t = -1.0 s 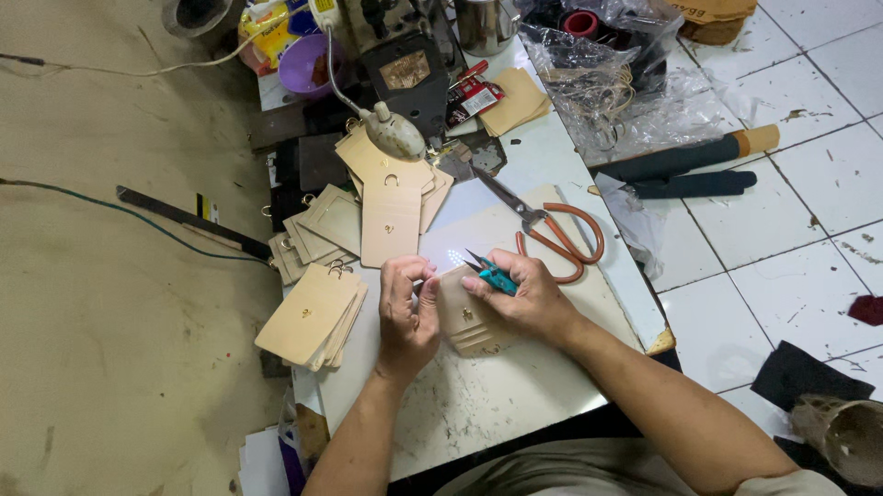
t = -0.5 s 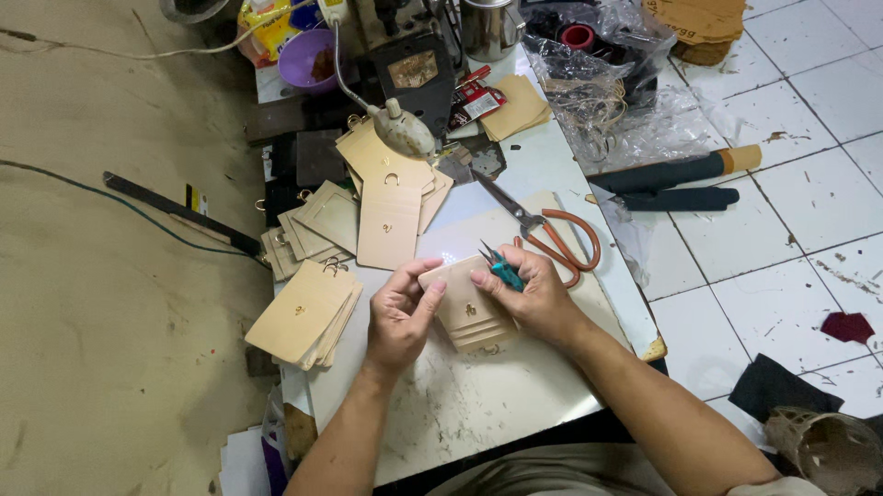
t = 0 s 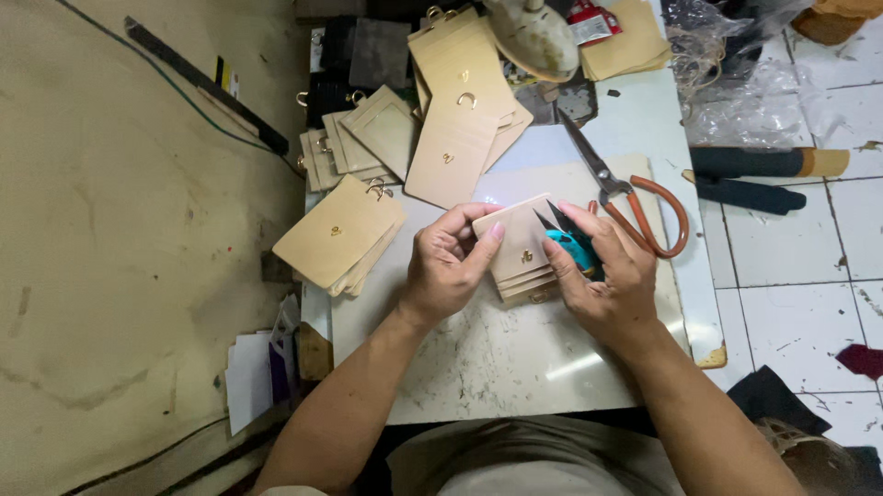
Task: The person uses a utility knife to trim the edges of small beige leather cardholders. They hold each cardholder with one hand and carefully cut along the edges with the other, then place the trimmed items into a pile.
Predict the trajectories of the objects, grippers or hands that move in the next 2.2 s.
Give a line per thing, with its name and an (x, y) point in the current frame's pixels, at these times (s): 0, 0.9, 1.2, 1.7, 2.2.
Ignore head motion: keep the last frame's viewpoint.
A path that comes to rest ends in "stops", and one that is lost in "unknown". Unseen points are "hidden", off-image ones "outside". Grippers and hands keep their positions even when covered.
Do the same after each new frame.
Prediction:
teal thread snips: (571, 245) (555, 242) (552, 243) (570, 238) (553, 243)

